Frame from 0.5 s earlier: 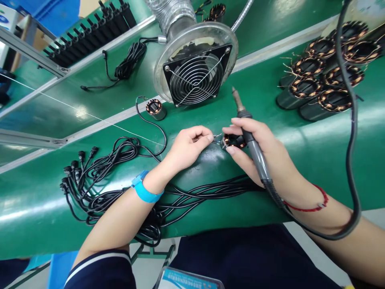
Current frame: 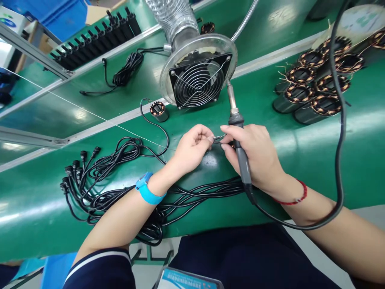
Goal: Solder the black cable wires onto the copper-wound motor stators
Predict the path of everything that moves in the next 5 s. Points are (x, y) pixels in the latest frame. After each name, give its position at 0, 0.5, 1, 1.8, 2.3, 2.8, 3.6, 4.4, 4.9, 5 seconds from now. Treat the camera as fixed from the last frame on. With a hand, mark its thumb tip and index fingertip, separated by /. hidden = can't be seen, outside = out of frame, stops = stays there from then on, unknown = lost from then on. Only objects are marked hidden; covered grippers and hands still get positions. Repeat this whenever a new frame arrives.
soldering iron: (240, 146) (245, 146) (239, 141) (285, 180) (279, 179) (277, 155) (249, 155) (254, 151) (247, 150) (267, 156)
black cable with plugs: (120, 156) (120, 157) (124, 155) (134, 152) (134, 152) (132, 153) (126, 154) stops
left hand: (212, 139)/(212, 142) (213, 145)/(216, 151) (210, 144)/(212, 148) (215, 149)/(214, 151) (215, 148)/(214, 150) (215, 147)/(215, 148) (219, 145)/(221, 151) (209, 146)/(215, 149) stops
right hand: (224, 143)/(219, 129) (225, 145)/(223, 123) (226, 140)/(220, 120) (259, 176)/(260, 168) (257, 176)/(257, 168) (247, 149)/(238, 126) (228, 150)/(226, 133) (236, 147)/(225, 134) (231, 145)/(222, 127) (241, 149)/(233, 129)

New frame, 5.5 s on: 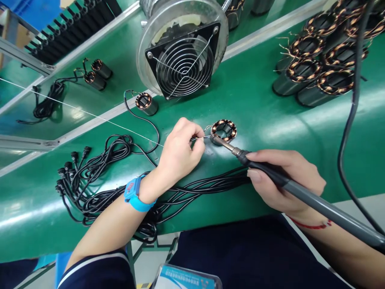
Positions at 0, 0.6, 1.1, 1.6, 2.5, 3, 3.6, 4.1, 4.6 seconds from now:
soldering iron: (280, 178) (274, 178) (270, 144) (237, 134) (235, 133) (235, 141) (258, 133) (263, 132) (255, 122)
copper-wound stator: (223, 132) (223, 132) (222, 132) (220, 132) (220, 144) (221, 144) (199, 134) (155, 117) (152, 116)
black cable with plugs: (111, 153) (112, 154) (109, 154) (109, 153) (108, 152) (108, 150) (88, 162) (76, 171) (111, 150)
copper-wound stator: hidden hidden hidden hidden hidden hidden (108, 82) (108, 82) (95, 91)
left hand: (195, 139)/(201, 142) (195, 138)/(201, 141) (195, 138)/(202, 140) (197, 136)/(204, 139) (202, 135)/(198, 137) (207, 132)/(198, 141) (174, 124)/(172, 131) (151, 112)/(145, 102) (98, 84)/(91, 71)
right hand: (246, 165)/(246, 162) (243, 167)/(243, 162) (233, 135)/(221, 114) (218, 133)/(210, 110) (221, 133)/(210, 113) (216, 143)/(207, 120) (231, 129)/(224, 106) (234, 129)/(228, 108) (235, 124)/(227, 105)

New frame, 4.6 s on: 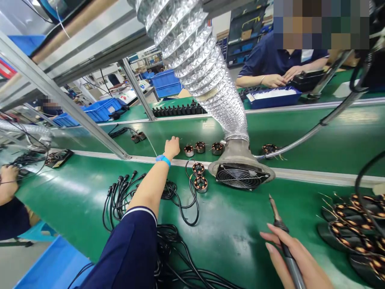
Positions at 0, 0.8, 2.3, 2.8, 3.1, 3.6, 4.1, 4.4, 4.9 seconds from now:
soldering iron: (289, 258) (287, 257) hidden outside outside outside outside outside outside
copper-wound stator: (175, 144) (204, 152) (332, 267) (340, 252) (340, 252) hidden hidden hidden hidden
copper-wound stator: (189, 150) (203, 146) (320, 223) (316, 218) (316, 218) (316, 218) (316, 218) hidden hidden
copper-wound stator: (200, 147) (200, 147) (200, 147) (200, 147) (197, 148) (208, 160) (236, 189) (310, 252) (318, 251)
copper-wound stator: (217, 149) (217, 149) (217, 149) (217, 149) (217, 149) (220, 156) (226, 171) (290, 220) (298, 223)
left hand: (180, 144)/(180, 136) (200, 149)/(200, 132) (333, 254)/(346, 254) (206, 131)/(206, 131) (204, 147)/(201, 142) (218, 151)/(214, 151) (238, 189)/(225, 179) (321, 268)/(307, 252) (203, 174)/(203, 166)

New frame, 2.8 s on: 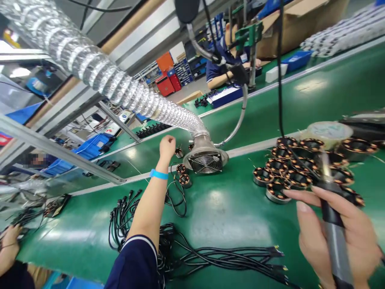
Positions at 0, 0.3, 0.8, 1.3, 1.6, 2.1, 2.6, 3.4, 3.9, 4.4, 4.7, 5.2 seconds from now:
soldering iron: (334, 225) (315, 218) (291, 210) (311, 226) (322, 225) (313, 229) (297, 222) hidden hidden hidden (302, 225) (339, 239)
copper-wound stator: (185, 180) (185, 180) (185, 180) (185, 180) (185, 180) (185, 179) (183, 168) (180, 156) stops
copper-wound stator: (182, 170) (182, 170) (182, 170) (182, 170) (182, 170) (181, 170) (179, 161) (179, 148) stops
black cable with plugs: (157, 197) (157, 197) (157, 197) (157, 197) (157, 197) (157, 197) (157, 197) (152, 192) (132, 131) (153, 154) stops
copper-wound stator: (179, 153) (175, 154) (181, 160) (192, 172) (265, 201) (273, 199) stops
copper-wound stator: (188, 150) (188, 150) (186, 154) (183, 162) (248, 184) (255, 184) stops
left hand: (173, 139)/(175, 139) (181, 152)/(178, 149) (190, 151)/(189, 152) (186, 170)/(183, 167) (266, 208)/(261, 201) (180, 173)/(180, 167) (182, 164)/(185, 164) (148, 189)/(147, 190) (121, 137)/(111, 129) (166, 192)/(163, 198) (214, 219)/(217, 215) (248, 196)/(250, 200)

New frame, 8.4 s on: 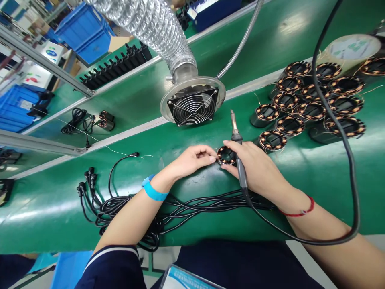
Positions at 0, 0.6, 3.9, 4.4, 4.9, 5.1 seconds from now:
soldering iron: (240, 161) (239, 163) hidden hidden (348, 189) (308, 190)
left hand: (218, 161)/(217, 160) (220, 169)/(220, 174) (185, 192)/(183, 193) (187, 196)/(185, 196) (202, 190)/(200, 193) (217, 186)/(217, 187)

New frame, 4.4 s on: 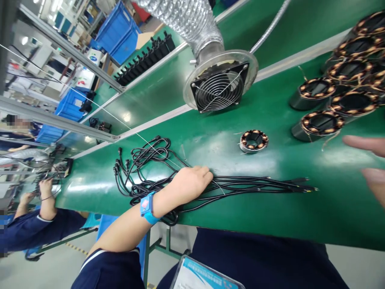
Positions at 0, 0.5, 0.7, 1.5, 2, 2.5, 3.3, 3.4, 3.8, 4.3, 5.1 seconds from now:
soldering iron: hidden outside (375, 175) (292, 158) (303, 155) (295, 155) (279, 157) (275, 159) (273, 154) (286, 167) (278, 171)
copper-wound stator: (254, 142) (254, 142) (254, 142) (254, 142) (254, 142) (254, 142) (254, 142) (254, 142) (250, 141) (239, 140) (239, 140)
black cable with plugs: (150, 153) (150, 153) (153, 152) (153, 149) (153, 148) (154, 147) (152, 149) (151, 149) (149, 151) (151, 150) (155, 149)
left hand: (207, 181)/(205, 182) (223, 175)/(220, 178) (241, 172)/(240, 174) (234, 156)/(234, 167) (237, 153)/(236, 159) (238, 154)/(237, 154) (240, 159)/(234, 168) (240, 160)/(233, 167) (225, 148)/(222, 152) (220, 146)/(219, 150) (220, 145)/(219, 149)

